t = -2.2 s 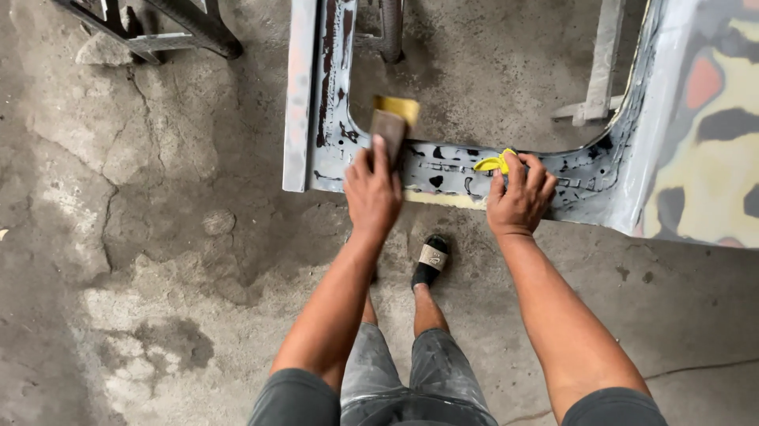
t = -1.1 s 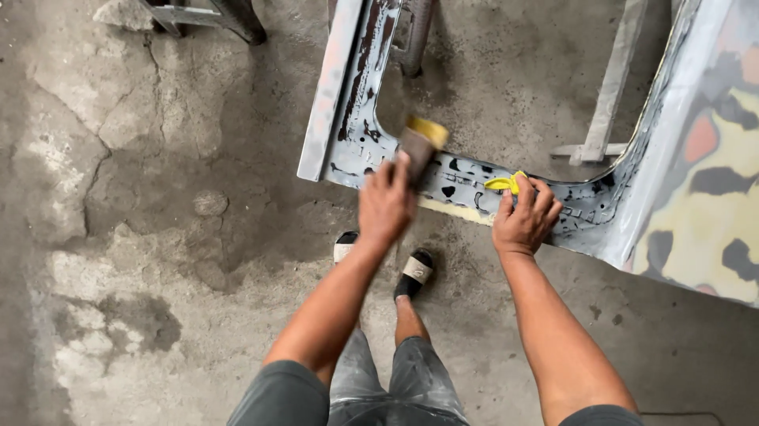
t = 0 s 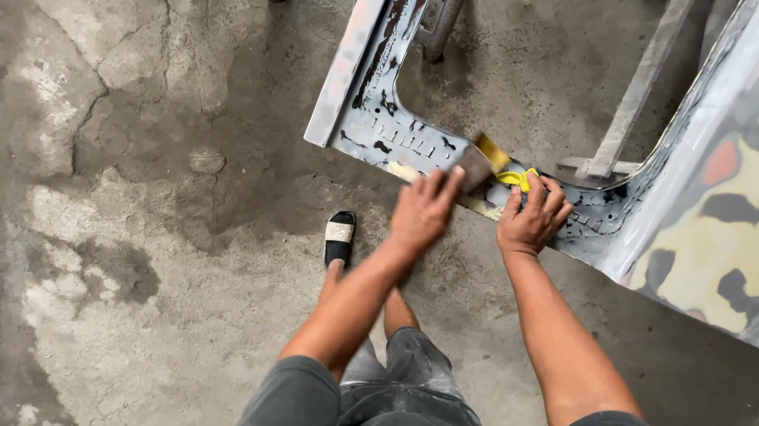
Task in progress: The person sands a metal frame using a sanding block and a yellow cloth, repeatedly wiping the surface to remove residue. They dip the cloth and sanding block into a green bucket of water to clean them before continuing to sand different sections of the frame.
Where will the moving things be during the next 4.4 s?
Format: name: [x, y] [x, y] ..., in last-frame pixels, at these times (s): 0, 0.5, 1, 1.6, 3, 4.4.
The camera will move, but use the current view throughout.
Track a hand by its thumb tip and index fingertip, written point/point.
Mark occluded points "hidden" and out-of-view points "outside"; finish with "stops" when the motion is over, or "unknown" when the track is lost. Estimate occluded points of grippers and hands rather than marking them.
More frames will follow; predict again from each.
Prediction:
sanding block with yellow sandpaper: [473, 168] [443, 184] [407, 184] [391, 168] [392, 57] [390, 56]
yellow and black cloth: [519, 181] [518, 181] [520, 181] [455, 155] [446, 147] [447, 144]
left hand: [445, 199]/[454, 168] [431, 224]/[433, 185] [403, 223]/[392, 181] [394, 209]/[379, 168] [395, 102]/[381, 53] [398, 101]/[382, 51]
right hand: [516, 189]/[530, 173] [516, 189]/[530, 173] [517, 189]/[531, 173] [448, 167]/[453, 146] [439, 159]/[442, 137] [443, 158]/[445, 135]

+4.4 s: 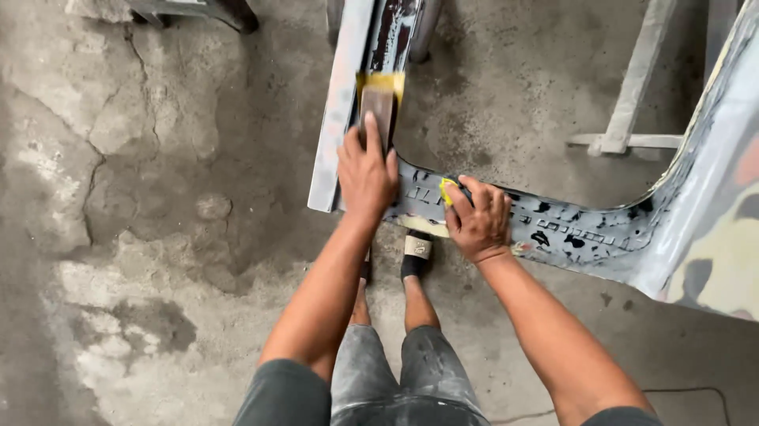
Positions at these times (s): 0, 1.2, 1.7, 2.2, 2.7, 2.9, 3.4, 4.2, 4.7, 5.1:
sanding block with yellow sandpaper: [377, 111] [379, 201] [468, 226] [468, 227] [475, 230] [538, 253] [534, 249] [532, 211] [533, 232] [409, 189]
yellow and black cloth: [453, 191] [427, 216] [568, 211] [576, 215] [584, 222] [587, 222] [597, 225] stops
left hand: [393, 152]/[368, 110] [388, 241]/[368, 208] [459, 269]/[449, 231] [469, 268]/[461, 234] [474, 270]/[470, 237] [504, 281]/[525, 254] [499, 264]/[539, 244] [508, 253]/[514, 216] [514, 268]/[518, 232] [432, 223]/[409, 196]
right hand: [451, 203]/[449, 184] [430, 227]/[427, 213] [558, 224]/[571, 215] [575, 224]/[592, 211] [586, 228]/[604, 216] [589, 229]/[607, 218] [598, 234]/[617, 221] stops

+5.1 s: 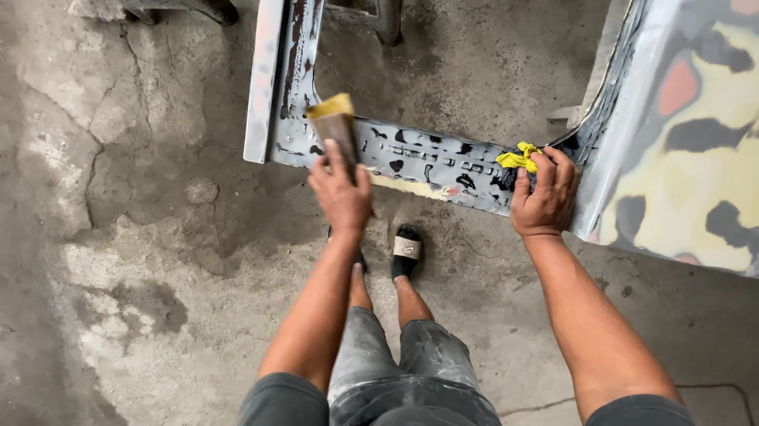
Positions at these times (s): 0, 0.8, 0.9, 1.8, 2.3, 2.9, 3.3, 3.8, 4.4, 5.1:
sanding block with yellow sandpaper: [336, 134] [302, 122] [302, 122] [442, 147] [442, 184] [492, 206] [524, 210] [590, 147] [587, 147] [491, 164]
yellow and black cloth: [517, 162] [405, 141] [389, 135] [534, 180] [606, 189] [624, 202] [625, 197] [616, 197] [607, 199] [585, 177]
left hand: [364, 171]/[333, 140] [324, 158]/[293, 124] [323, 159]/[293, 124] [450, 195]/[433, 152] [408, 207]/[442, 182] [456, 226]/[500, 202] [484, 244]/[522, 211] [559, 187]/[587, 144] [554, 187]/[584, 144] [464, 203]/[484, 162]
right hand: [521, 170]/[534, 153] [398, 148]/[407, 141] [380, 142]/[391, 136] [515, 193]/[540, 172] [597, 203]/[618, 186] [617, 207]/[630, 203] [620, 202]/[628, 199] [609, 201]/[625, 195] [599, 205]/[617, 196] [574, 186]/[595, 176]

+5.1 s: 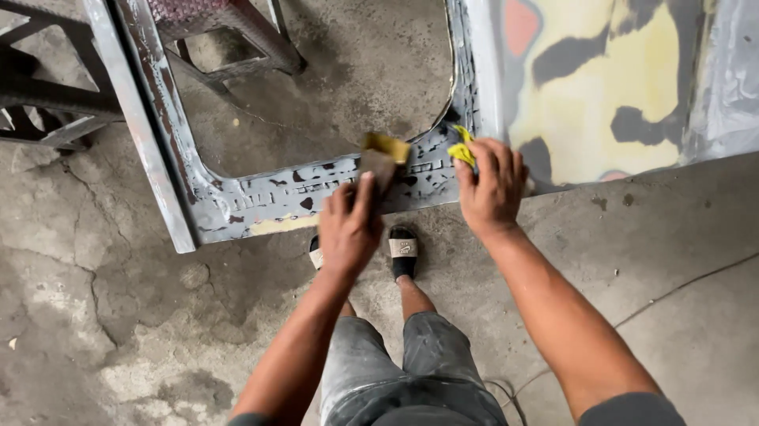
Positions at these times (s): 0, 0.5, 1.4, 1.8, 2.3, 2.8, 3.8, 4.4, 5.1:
sanding block with yellow sandpaper: [377, 170] [316, 185] [185, 173] [188, 178] [156, 102] [145, 65] [194, 208] [194, 203] [163, 125]
yellow and black cloth: [463, 148] [368, 166] [251, 181] [251, 181] [256, 181] [256, 180] [174, 151] [194, 153] [224, 164]
left hand: [373, 215]/[366, 174] [326, 224]/[306, 188] [220, 199]/[175, 177] [218, 209]/[177, 181] [193, 139]/[144, 106] [185, 109]/[136, 71] [217, 241]/[182, 212] [216, 233]/[180, 206] [196, 158]/[153, 123]
right hand: [458, 160]/[470, 143] [371, 179]/[373, 162] [265, 196]/[249, 180] [265, 194]/[249, 174] [265, 194]/[253, 177] [267, 195]/[254, 175] [187, 165]/[168, 148] [202, 168]/[189, 153] [234, 180]/[221, 160]

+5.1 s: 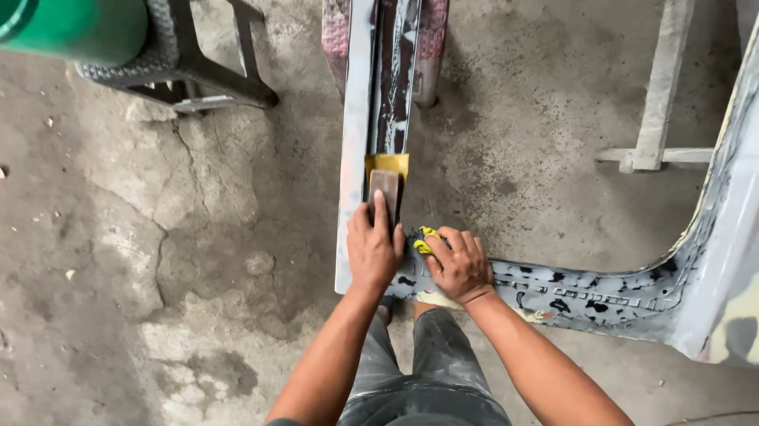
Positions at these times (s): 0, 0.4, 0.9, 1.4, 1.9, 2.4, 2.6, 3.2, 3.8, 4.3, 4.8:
sanding block with yellow sandpaper: [384, 192] [393, 74] [383, 169] [366, 184] [376, 167] [392, 36] [391, 39] [391, 53] [391, 100] [380, 191] [382, 109]
yellow and black cloth: [426, 241] [423, 240] [433, 231] [316, 181] [313, 168] [322, 94] [327, 50] [324, 75] outside stops
left hand: [398, 225]/[378, 188] [411, 116]/[385, 71] [390, 214]/[376, 161] [324, 187]/[340, 196] [320, 159]/[326, 173] [323, 87]/[330, 107] [329, 41]/[335, 62] [324, 54]/[328, 80] [373, 15]/outside stops
right hand: [429, 258]/[427, 239] [428, 259]/[430, 241] [422, 237]/[435, 228] [317, 216]/[333, 188] [351, 202]/[380, 177] [367, 87]/[388, 52] [367, 93]/[389, 59] [371, 106]/[389, 72] [371, 150]/[386, 118] [358, 232]/[378, 205] [367, 169]/[380, 126]

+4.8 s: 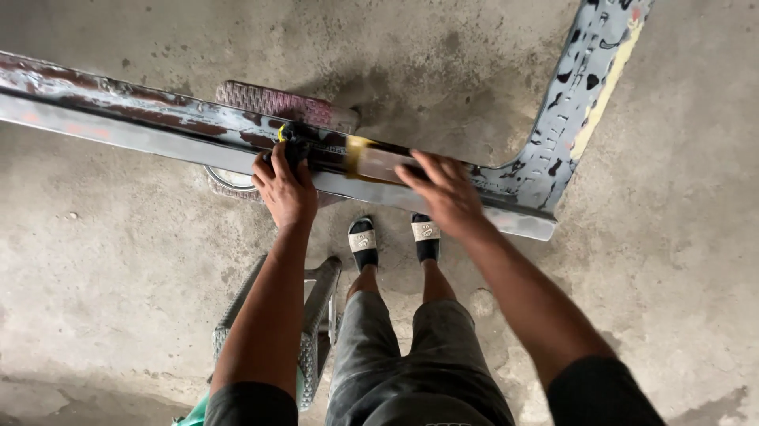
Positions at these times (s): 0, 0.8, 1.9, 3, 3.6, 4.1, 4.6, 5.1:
sanding block with yellow sandpaper: [384, 164] [426, 170] [460, 180] [499, 202] [394, 189] [413, 199] [423, 192] [299, 162]
yellow and black cloth: [292, 142] [321, 152] [329, 150] [363, 156] [301, 138] [301, 140] [244, 129] [243, 129]
left hand: [301, 161]/[280, 142] [332, 171]/[308, 150] [339, 171]/[316, 150] [331, 176]/[337, 146] [295, 168]/[279, 138] [296, 163]/[278, 140] [236, 150]/[222, 123] [235, 152]/[221, 124]
right hand: [434, 186]/[399, 169] [472, 192]/[441, 177] [499, 200]/[479, 185] [512, 243]/[516, 219] [433, 219]/[410, 203] [443, 228]/[423, 214] [441, 235]/[433, 211] [325, 205]/[311, 182]

